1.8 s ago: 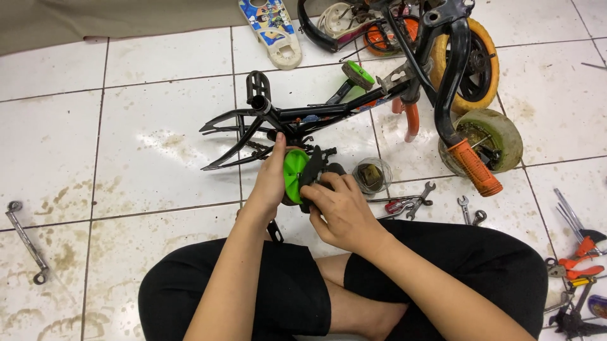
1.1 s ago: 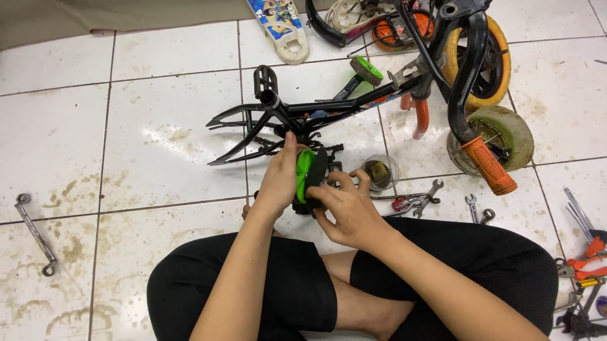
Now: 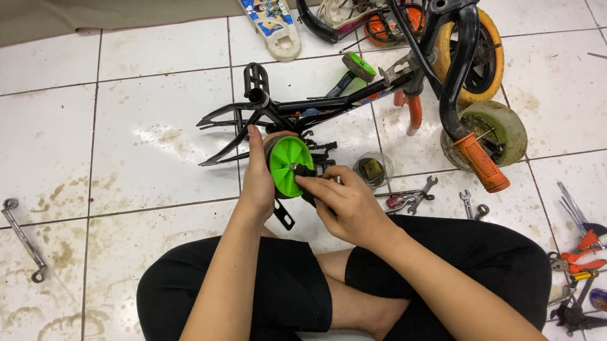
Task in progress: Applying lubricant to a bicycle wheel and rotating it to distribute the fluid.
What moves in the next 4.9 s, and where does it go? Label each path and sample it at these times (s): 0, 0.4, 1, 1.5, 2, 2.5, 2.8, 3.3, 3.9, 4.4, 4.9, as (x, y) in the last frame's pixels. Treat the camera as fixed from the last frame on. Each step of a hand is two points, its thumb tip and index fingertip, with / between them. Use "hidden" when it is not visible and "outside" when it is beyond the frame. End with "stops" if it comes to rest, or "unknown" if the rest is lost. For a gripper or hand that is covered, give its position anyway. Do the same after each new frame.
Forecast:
green training wheel with black bracket: (289, 167) (298, 175) (295, 172) (296, 164) (294, 165) (297, 171) (295, 165) (296, 171) (302, 172) stops
black cloth rag: (308, 183) (313, 199) (310, 192) (326, 188) (315, 188) (320, 193) (324, 186) (315, 194) (319, 197) (310, 199) (307, 204)
left hand: (247, 130)/(298, 135) (266, 131)/(305, 145) (261, 130)/(301, 141) (248, 132)/(303, 132) (242, 137)/(299, 132) (255, 139)/(301, 140) (246, 135)/(300, 133) (257, 133)/(304, 140) (259, 138)/(308, 141) (278, 139)/(316, 154) (295, 134)/(302, 147)
right hand: (319, 193)/(298, 177) (317, 200)/(302, 177) (311, 195)/(299, 181) (337, 169)/(342, 152) (312, 188)/(305, 169) (318, 195)/(305, 167) (334, 179)/(338, 147) (316, 194)/(301, 173) (314, 190)/(317, 173) (314, 208)/(296, 197) (323, 206)/(304, 189)

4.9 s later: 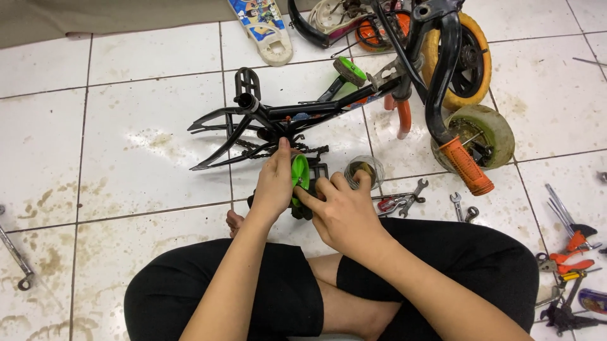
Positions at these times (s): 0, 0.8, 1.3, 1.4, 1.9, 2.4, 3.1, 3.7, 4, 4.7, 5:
green training wheel with black bracket: (299, 177) (303, 180) (294, 171) (293, 174) (310, 182) (310, 184) (304, 182) (305, 181) (305, 184) (296, 175) (301, 181)
black cloth rag: (303, 207) (303, 211) (325, 193) (325, 198) (325, 192) (322, 208) (317, 194) (345, 185) (324, 190) (311, 215) (312, 202)
left hand: (290, 137)/(297, 150) (293, 141)/(307, 157) (251, 136)/(302, 141) (249, 137)/(303, 141) (283, 148)/(323, 155) (299, 152)/(319, 156) (295, 151)/(308, 156) (278, 145)/(315, 153) (275, 145)/(321, 155) (303, 166)/(306, 146) (279, 153)/(310, 150)
right hand: (318, 209)/(299, 192) (305, 204)/(299, 205) (340, 165)/(326, 165) (337, 176)/(325, 172) (309, 191)/(300, 186) (325, 184)/(317, 186) (311, 197)/(298, 185) (338, 172)/(327, 168) (318, 175)/(316, 165) (318, 195)/(304, 166) (311, 192)/(304, 162)

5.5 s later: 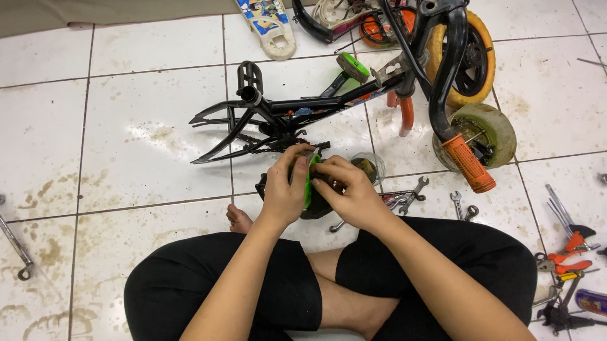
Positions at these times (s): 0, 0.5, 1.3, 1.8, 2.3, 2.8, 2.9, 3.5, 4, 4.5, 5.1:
green training wheel with black bracket: (306, 180) (309, 176) (303, 173) (299, 172) (300, 173) (302, 172) (302, 175) (303, 176) (293, 165) (295, 169) (290, 167)
black cloth rag: (320, 197) (337, 183) (332, 192) (323, 193) (319, 203) (322, 198) (323, 204) (326, 202) (322, 197) (319, 195) (314, 197)
left hand: (301, 155)/(315, 149) (275, 145)/(315, 146) (269, 140)/(314, 141) (257, 139)/(310, 139) (270, 144)/(311, 142) (281, 146)/(311, 140) (280, 148)/(310, 142) (294, 155)/(310, 145) (250, 141)/(297, 132) (250, 135)/(303, 136) (249, 135)/(298, 136)
right hand: (317, 184)/(309, 167) (336, 157)/(329, 150) (336, 177)/(326, 172) (322, 175)/(310, 168) (322, 178)/(309, 167) (319, 183)/(312, 163) (323, 181)/(314, 163) (320, 183)/(308, 169) (317, 181)/(309, 170) (310, 187)/(302, 181) (319, 187)/(305, 183)

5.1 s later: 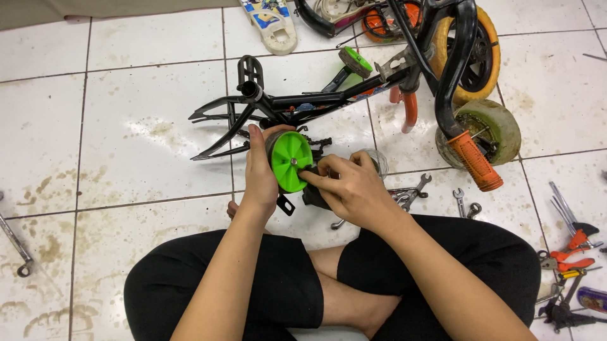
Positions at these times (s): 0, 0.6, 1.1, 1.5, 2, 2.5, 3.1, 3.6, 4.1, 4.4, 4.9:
green training wheel with black bracket: (290, 162) (288, 164) (285, 159) (294, 164) (295, 165) (302, 167) (298, 165) (312, 172) (306, 170) (313, 174) (312, 178)
black cloth rag: (314, 192) (311, 188) (333, 174) (329, 186) (322, 198) (324, 199) (329, 208) (325, 192) (339, 190) (336, 192) (339, 196)
left hand: (248, 128)/(298, 130) (250, 125)/(297, 133) (220, 135)/(288, 119) (239, 145)/(297, 126) (243, 152)/(298, 128) (269, 160)/(307, 133) (260, 150)/(302, 134) (286, 146)/(319, 144) (276, 142)/(312, 139) (281, 140)/(327, 143) (279, 138)/(329, 148)
right hand: (320, 182)/(306, 178) (311, 183)/(298, 176) (345, 156)/(343, 146) (311, 178)/(315, 169) (312, 182)/(304, 170) (306, 194)/(297, 193) (321, 193)/(313, 189) (321, 181)/(307, 175) (335, 167)/(330, 163) (324, 169)/(314, 164) (324, 173)/(318, 174)

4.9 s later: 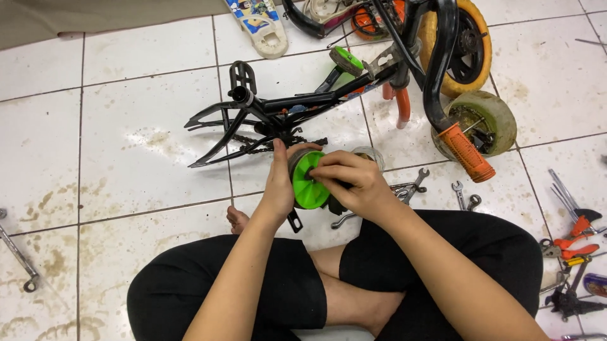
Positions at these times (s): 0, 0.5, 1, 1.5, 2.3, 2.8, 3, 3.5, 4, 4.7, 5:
green training wheel with black bracket: (308, 179) (314, 184) (314, 181) (315, 185) (308, 173) (308, 176) (309, 177) (308, 178) (311, 178) (304, 174) (294, 169)
black cloth rag: (335, 196) (341, 194) (342, 188) (342, 194) (348, 181) (339, 178) (338, 187) (336, 180) (341, 182) (354, 170) (344, 174)
left hand: (273, 141)/(325, 149) (288, 140)/(329, 156) (291, 140)/(327, 154) (303, 145)/(331, 159) (268, 136)/(320, 141) (267, 141)/(319, 145) (268, 142)/(321, 147) (270, 141)/(322, 147) (275, 144)/(323, 148) (250, 143)/(317, 138) (234, 144)/(301, 132)
right hand: (320, 173)/(314, 175) (324, 164)/(318, 164) (322, 175)/(318, 172) (325, 172)/(322, 167) (346, 150)/(346, 142) (322, 165)/(320, 162) (328, 159)/(327, 159) (317, 168)/(325, 170) (328, 158)/(335, 160) (365, 129)/(365, 132) (352, 136)/(352, 134)

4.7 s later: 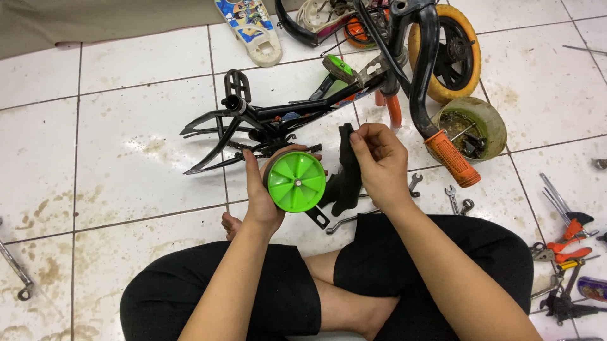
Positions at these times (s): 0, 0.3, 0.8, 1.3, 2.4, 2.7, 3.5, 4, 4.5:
green training wheel with black bracket: (296, 181) (286, 177) (275, 169) (275, 171) (276, 173) (277, 173) (275, 170) (279, 174) (286, 172)
black cloth rag: (345, 176) (335, 180) (304, 173) (306, 177) (306, 177) (310, 183) (293, 196) (296, 194) (301, 205)
left hand: (242, 152)/(307, 146) (226, 154)/(292, 140) (208, 162)/(269, 133) (223, 172)/(267, 140) (237, 173)/(268, 144) (240, 165)/(269, 144) (227, 159)/(268, 141) (229, 155)/(278, 141) (235, 153)/(286, 139)
right hand: (354, 136)/(355, 138) (342, 143)/(342, 140) (296, 185)/(284, 170) (293, 193)/(286, 162) (301, 192)/(288, 165) (299, 191)/(293, 162) (302, 197)/(283, 189) (302, 198)/(284, 188) (307, 207)/(290, 202)

